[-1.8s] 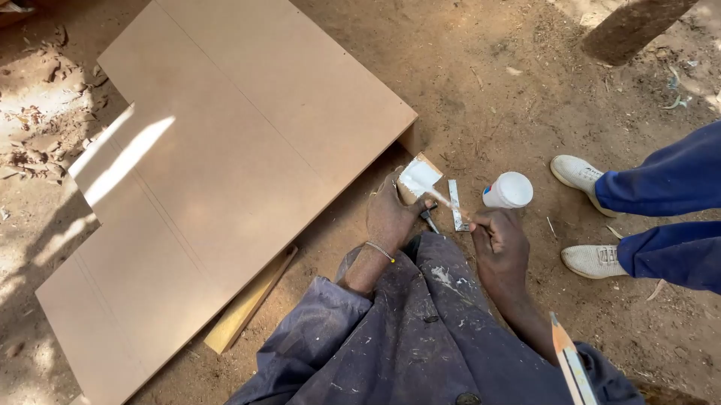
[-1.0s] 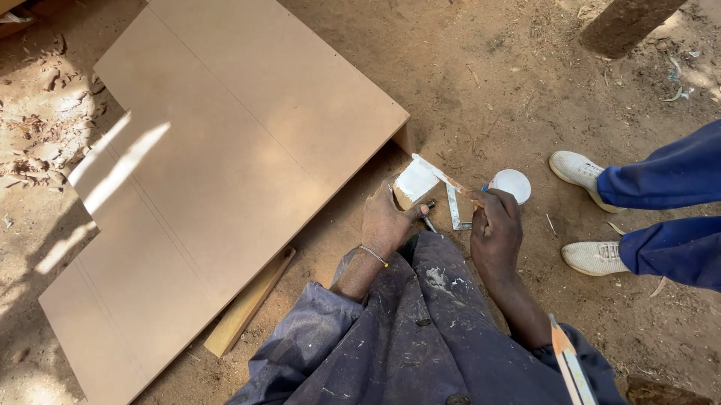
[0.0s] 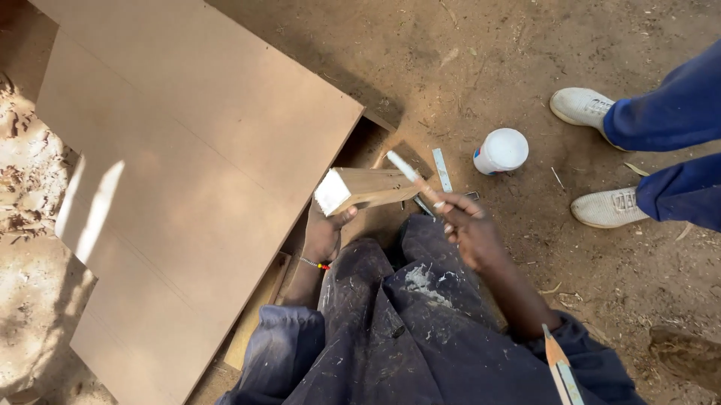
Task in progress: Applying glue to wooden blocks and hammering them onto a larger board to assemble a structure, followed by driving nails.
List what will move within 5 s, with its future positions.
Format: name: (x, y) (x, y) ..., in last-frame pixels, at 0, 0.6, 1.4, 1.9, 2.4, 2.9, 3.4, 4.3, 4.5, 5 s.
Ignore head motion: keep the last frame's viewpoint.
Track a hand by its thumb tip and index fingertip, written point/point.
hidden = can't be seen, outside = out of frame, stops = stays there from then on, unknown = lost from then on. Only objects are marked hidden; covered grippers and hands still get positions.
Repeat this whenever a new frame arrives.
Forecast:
wooden block: (370, 188) (375, 171) (373, 167) (380, 170) (375, 175) (365, 187) (344, 197) (351, 188) (351, 185) (364, 190)
wooden glue stick: (417, 180) (380, 184) (427, 175) (510, 155) (505, 188) (447, 171) (406, 186) (406, 194) (368, 213) (418, 188)
left hand: (359, 204)/(337, 179) (369, 190)/(344, 168) (367, 182)/(340, 158) (374, 184)/(354, 164) (357, 196)/(339, 171) (345, 217)/(322, 185) (319, 233)/(296, 197) (322, 227)/(302, 192) (327, 219)/(308, 185) (341, 221)/(317, 184)
right hand: (446, 208)/(440, 196) (417, 206)/(405, 198) (446, 188)/(440, 183) (518, 167)/(519, 163) (511, 207)/(508, 200) (459, 189)/(458, 181) (434, 206)/(427, 195) (429, 219)/(421, 207) (402, 235)/(389, 220) (435, 206)/(424, 198)

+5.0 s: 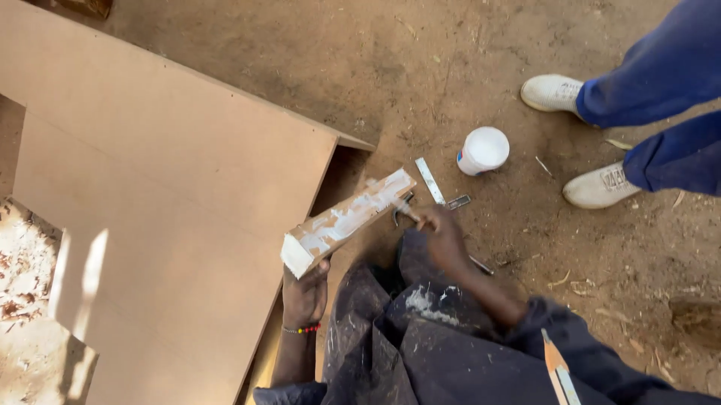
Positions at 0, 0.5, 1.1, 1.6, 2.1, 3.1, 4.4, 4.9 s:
wooden block: (348, 219) (349, 208) (351, 196) (342, 200) (340, 192) (359, 168) (344, 157) (342, 156)
wooden glue stick: (402, 207) (438, 187) (496, 158) (514, 157) stops
left hand: (330, 256)/(300, 222) (333, 245)/(304, 214) (355, 222)/(333, 204) (361, 210)/(331, 198) (363, 211)/(334, 201) (268, 268)/(274, 263) (257, 264)/(266, 263) (260, 266)/(261, 265)
right hand: (423, 220)/(410, 214) (449, 200)/(446, 191) (500, 158)/(512, 145) (357, 215)/(349, 175) (370, 181)/(347, 192) (375, 161)/(362, 173) (347, 155)/(340, 161) (346, 153)/(339, 159)

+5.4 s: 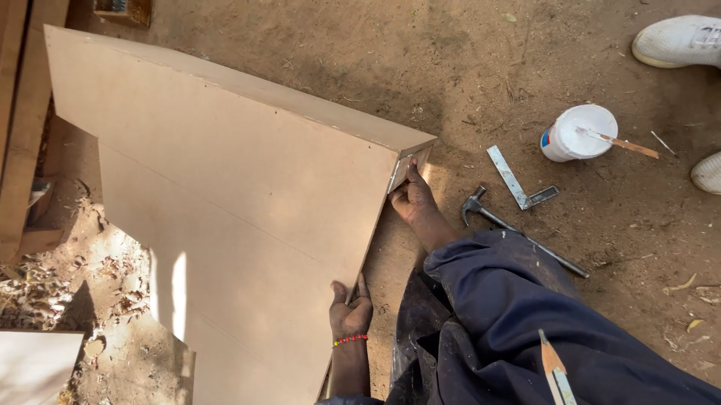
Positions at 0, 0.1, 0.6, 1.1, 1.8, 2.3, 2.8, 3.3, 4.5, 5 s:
steel claw hammer: (515, 232) (515, 232) (515, 232) (515, 232) (479, 238) (502, 255) outside outside (468, 302) (514, 348)
left hand: (334, 284)/(335, 281) (335, 284)/(337, 282) (348, 285)/(353, 280) (484, 363)/(465, 321) outside/(406, 404) (441, 404)/(437, 401) (368, 321)/(377, 316) (371, 195)/(354, 181) (396, 196)/(352, 174) (396, 194)/(352, 173)
right hand: (413, 158)/(403, 162) (414, 159)/(405, 160) (441, 187)/(445, 182) (551, 258)/(548, 256) (526, 240)/(525, 237) (524, 217)/(530, 212) (533, 283)/(540, 291) (533, 302)/(552, 329) (488, 243)/(480, 229) (502, 274)/(516, 292)

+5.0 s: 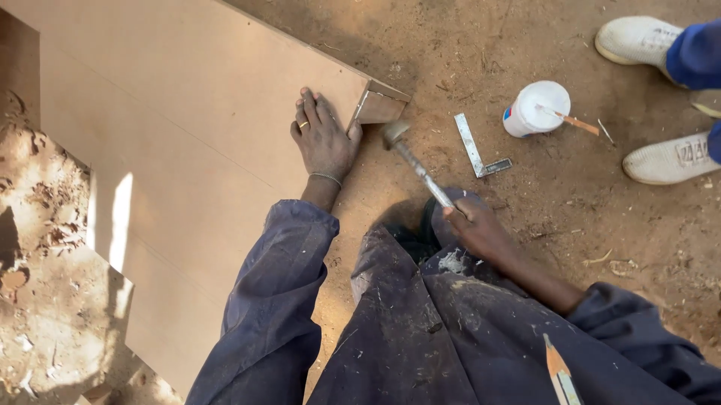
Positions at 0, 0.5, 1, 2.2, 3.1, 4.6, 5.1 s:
steel claw hammer: (426, 179) (420, 169) (407, 166) hidden hidden outside outside
left hand: (358, 125)/(317, 95) (357, 130)/(318, 93) (360, 125)/(318, 93) (360, 122)/(318, 99) (320, 12)/(322, 57) outside outside
right hand: (443, 206)/(453, 226) (408, 188)/(395, 205) (400, 187)/(389, 201) outside/(486, 23) outside outside outside

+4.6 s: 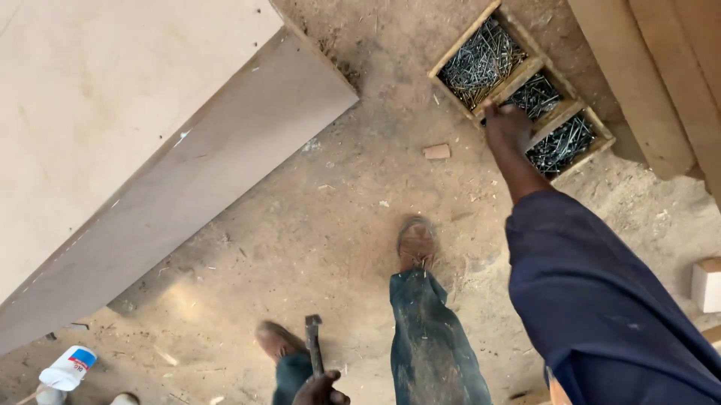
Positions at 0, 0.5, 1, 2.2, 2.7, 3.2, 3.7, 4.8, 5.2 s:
steel claw hammer: (315, 354) (323, 382) outside outside outside outside outside outside outside
wooden three-compartment nail box: (523, 96) (493, 146) (310, 311) (82, 372) (135, 347) stops
left hand: (327, 368)/(336, 371) (349, 395)/(353, 399) outside outside outside (118, 402)/(125, 395) (107, 396)/(110, 393) (133, 377)/(142, 366) (99, 368)/(113, 358)
right hand: (492, 99)/(496, 112) (472, 149)/(490, 163) (321, 322)/(339, 305) (83, 386)/(91, 395) (121, 378)/(135, 374) (118, 368)/(115, 364) (133, 362)/(121, 352) (108, 375)/(113, 369) outside/(86, 401)

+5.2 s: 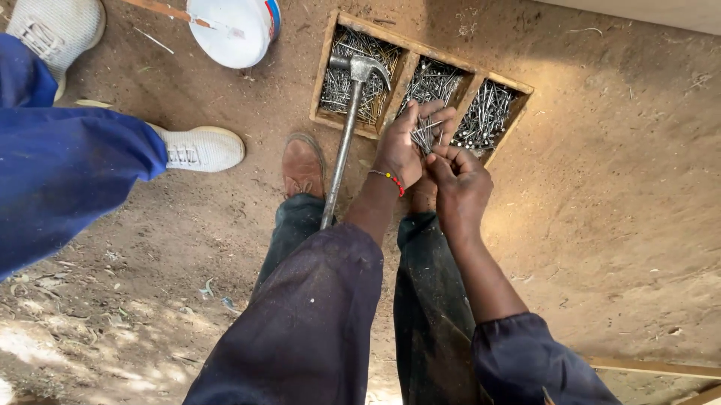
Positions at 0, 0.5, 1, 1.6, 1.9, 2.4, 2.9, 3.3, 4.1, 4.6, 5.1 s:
steel claw hammer: (347, 133) (347, 133) (347, 133) (346, 154) (353, 219) hidden hidden hidden hidden hidden hidden
handful of nails: (426, 134) (418, 150) (403, 174) (296, 212) hidden hidden hidden hidden hidden hidden hidden
single steel nail: hidden (446, 156) (443, 148) (354, 181) (255, 217) outside hidden outside outside outside outside
left hand: (411, 98)/(440, 100) (429, 119)/(445, 105) (429, 139)/(441, 140) (311, 152)/(324, 135) (277, 215)/(292, 203) outside outside outside outside unknown
right hand: (431, 154)/(434, 147) (451, 168)/(448, 159) (458, 152)/(454, 152) (328, 179)/(328, 182) (352, 234)/(352, 242) outside unknown

